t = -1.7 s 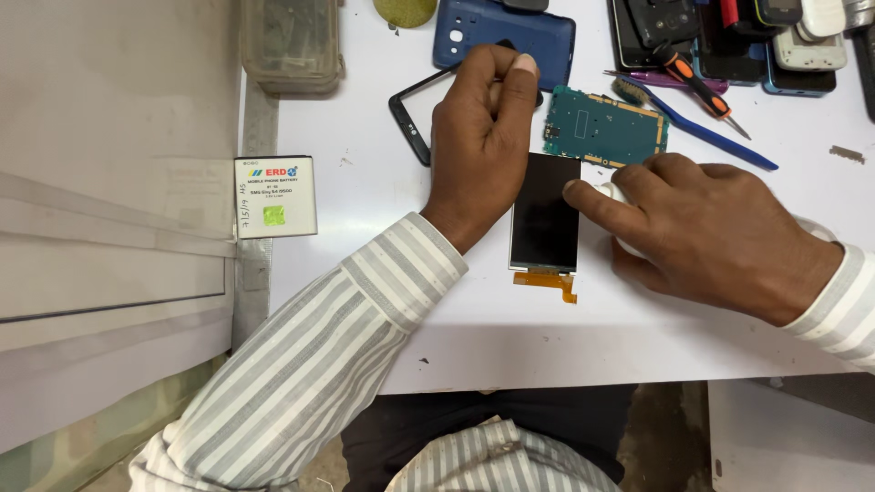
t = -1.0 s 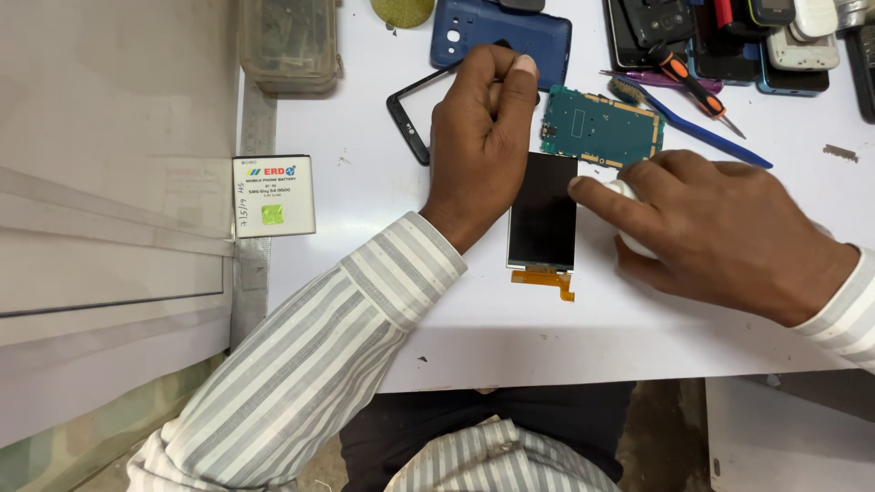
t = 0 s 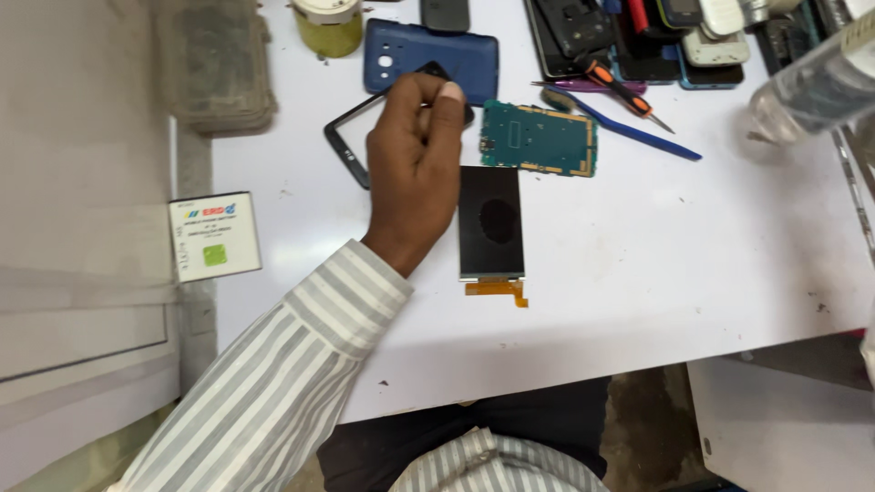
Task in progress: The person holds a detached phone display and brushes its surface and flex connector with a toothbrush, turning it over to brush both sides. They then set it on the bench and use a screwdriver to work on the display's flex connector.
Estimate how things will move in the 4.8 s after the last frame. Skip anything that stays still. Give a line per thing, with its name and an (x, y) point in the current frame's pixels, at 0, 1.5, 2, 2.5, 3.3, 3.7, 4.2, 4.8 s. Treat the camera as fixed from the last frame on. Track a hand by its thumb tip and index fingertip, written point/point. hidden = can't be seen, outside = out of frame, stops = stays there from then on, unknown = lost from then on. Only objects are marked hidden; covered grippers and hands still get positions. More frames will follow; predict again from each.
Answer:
blue toothbrush: (621, 127) (621, 127) (621, 127) (621, 127) (658, 124) (642, 169) (620, 181) (619, 205)
clear plastic spray bottle: (818, 87) (818, 58) (798, 75) stops
left hand: (455, 93)/(456, 113) (460, 86)/(463, 109) (464, 85)/(464, 108) (468, 88)/(466, 100) (484, 270)/(480, 140) (474, 276)/(486, 158) (480, 274)/(493, 149) (478, 278)/(492, 159)
right hand: (723, 74)/outside (747, 56)/(765, 18) (765, 58)/(777, 34) (760, 79)/(767, 66) (678, 142)/(675, 133) (649, 179)/(651, 161) (627, 185)/(629, 166) (625, 211)/(624, 191)

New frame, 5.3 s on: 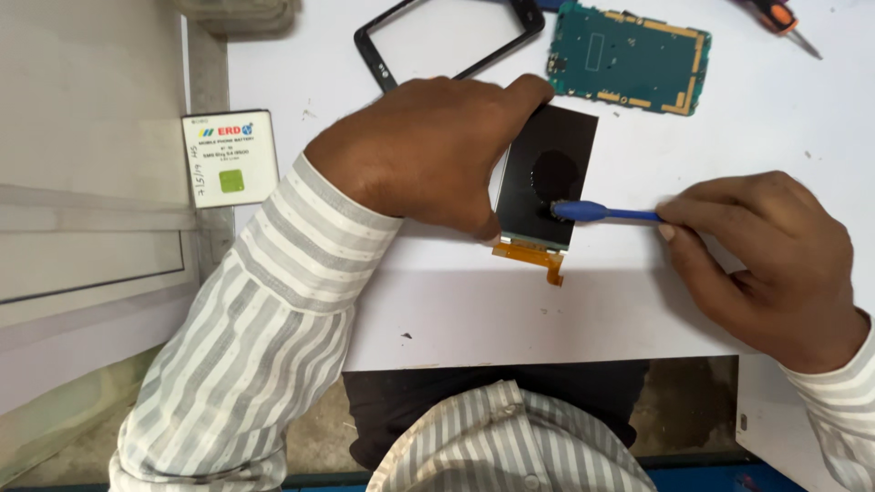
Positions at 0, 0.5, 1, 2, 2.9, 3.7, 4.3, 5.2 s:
blue toothbrush: (667, 217) (655, 191) (644, 217) (625, 189) (610, 191) (623, 214) (640, 231) (659, 228)
left hand: (480, 233)/(522, 107) (472, 222)/(516, 109) (472, 221)/(515, 109) (496, 229)/(527, 124) (498, 223)/(527, 121) (492, 225)/(525, 113) (477, 219)/(518, 109) (485, 226)/(527, 108)
right hand: (676, 233)/(674, 210) (661, 206)/(663, 185) (650, 230)/(647, 213) (634, 199)/(631, 182) (621, 207)/(616, 190) (630, 227)/(627, 212) (642, 245)/(644, 227) (664, 240)/(667, 224)

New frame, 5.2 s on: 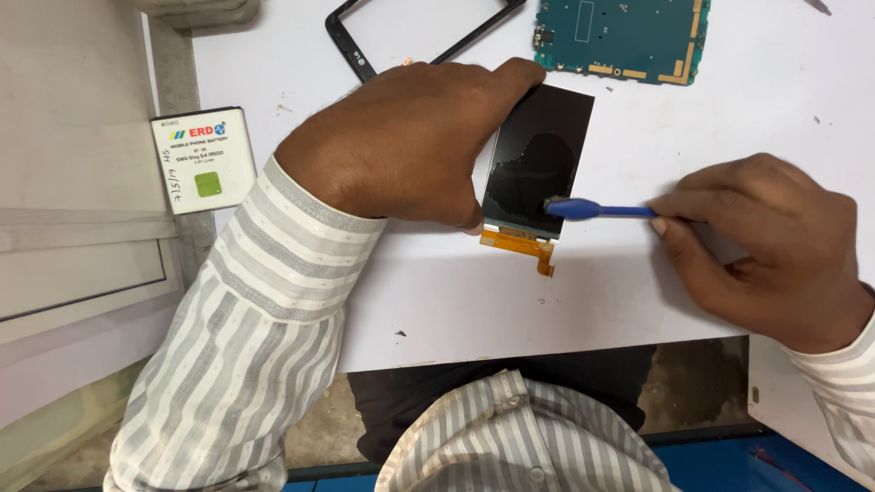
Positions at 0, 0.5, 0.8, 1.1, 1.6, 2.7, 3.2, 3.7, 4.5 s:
blue toothbrush: (660, 212) (661, 210) (659, 213) (650, 221) (635, 220) (597, 195) (605, 170) (614, 163) (641, 177)
left hand: (477, 221)/(513, 94) (472, 220)/(510, 94) (485, 219)/(519, 94) (469, 219)/(505, 93) (473, 217)/(511, 87) (457, 217)/(534, 74) (480, 218)/(522, 97) (486, 207)/(502, 92) (488, 212)/(493, 99)
right hand: (667, 224)/(669, 207) (666, 222)/(671, 204) (662, 224)/(667, 210) (651, 236)/(654, 217) (640, 228)/(638, 214) (605, 206)/(600, 195) (620, 182)/(615, 171) (626, 175)/(621, 160) (651, 187)/(652, 170)

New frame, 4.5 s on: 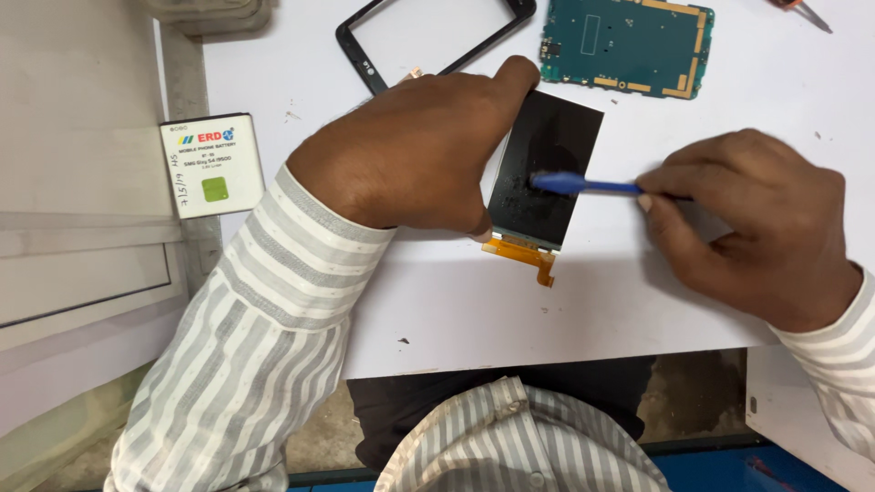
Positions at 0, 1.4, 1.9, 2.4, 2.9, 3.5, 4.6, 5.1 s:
blue toothbrush: (647, 190) (644, 212) (653, 173) (628, 173) (607, 185) (638, 115) (651, 204) (693, 128)
left hand: (495, 223)/(502, 111) (473, 218)/(505, 107) (478, 227)/(508, 104) (465, 226)/(500, 115) (460, 214)/(501, 112) (475, 238)/(511, 98) (492, 235)/(508, 97) (483, 233)/(510, 97)
right hand: (656, 200)/(657, 183) (646, 223)/(647, 211) (658, 181)/(664, 167) (636, 180)/(637, 164) (620, 195)/(620, 184) (649, 124)/(654, 111) (655, 217)/(657, 202) (699, 144)/(710, 122)

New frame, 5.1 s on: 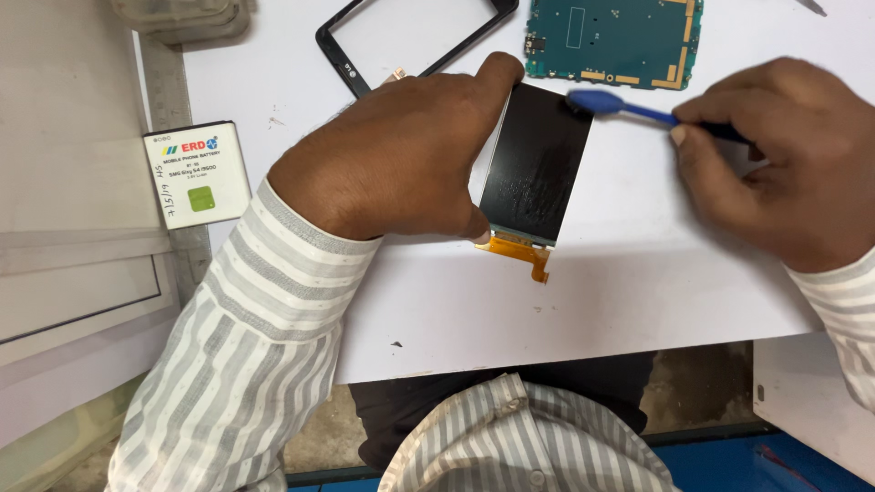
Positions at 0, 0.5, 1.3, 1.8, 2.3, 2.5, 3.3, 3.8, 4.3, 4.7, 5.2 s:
phone display with orange flex connector: (537, 165) (538, 164) (566, 162) (588, 151) (653, 75) (601, 80) (592, 30) (592, 29) (581, 26) (594, 28) (583, 51)
blue toothbrush: (680, 122) (639, 252) (741, 169) (770, 165) (856, 93) (759, 44) (722, 70) (704, 101) (741, 58) (680, 116) (703, 91)
left hand: (471, 234)/(494, 96) (490, 239)/(504, 89) (581, 226)/(531, 144) (593, 220)/(538, 120) (585, 171)/(676, 56) (559, 184)/(640, 12) (556, 177)/outside (581, 151)/outside (563, 160)/outside (580, 159)/outside (571, 178)/(631, 9)
right hand: (686, 137)/(696, 115) (649, 262)/(649, 243) (745, 178)/(766, 166) (767, 168)/(783, 160) (837, 107)/(860, 75) (770, 43)/(774, 28) (733, 57)/(738, 49) (700, 104)/(700, 92) (745, 45)/(746, 29) (668, 121)/(667, 104) (708, 76)/(705, 71)

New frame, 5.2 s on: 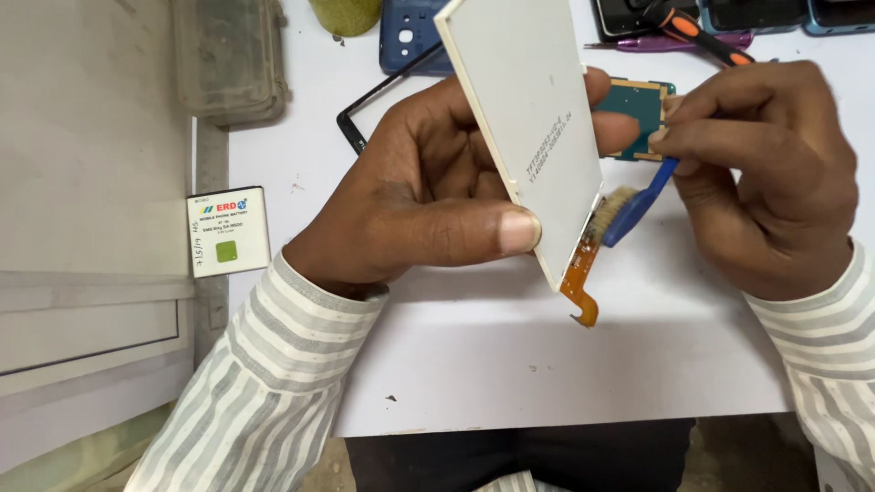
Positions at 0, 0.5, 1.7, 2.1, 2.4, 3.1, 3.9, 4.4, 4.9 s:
phone display with orange flex connector: (528, 123) (543, 133) (536, 135) (524, 136) (516, 135) (509, 88) (456, 58) (441, 54) (457, 73)
blue toothbrush: (673, 159) (654, 198) (658, 192) (674, 172) (690, 153) (715, 123) (623, 169) (597, 149) (559, 182)
left hand: (518, 233)/(575, 90) (533, 254)/(596, 100) (527, 251)/(586, 96) (512, 263)/(578, 97) (516, 260)/(578, 95) (451, 144)/(554, 102) (356, 25)/(519, 37) (335, 31)/(508, 64) (361, 39)/(531, 71)
right hand: (680, 145)/(669, 141) (645, 191)/(630, 189) (650, 193)/(637, 193) (665, 168)/(653, 171) (683, 140)/(680, 137) (715, 121)/(715, 105) (620, 164)/(617, 149) (598, 148)/(594, 140) (560, 180)/(549, 166)

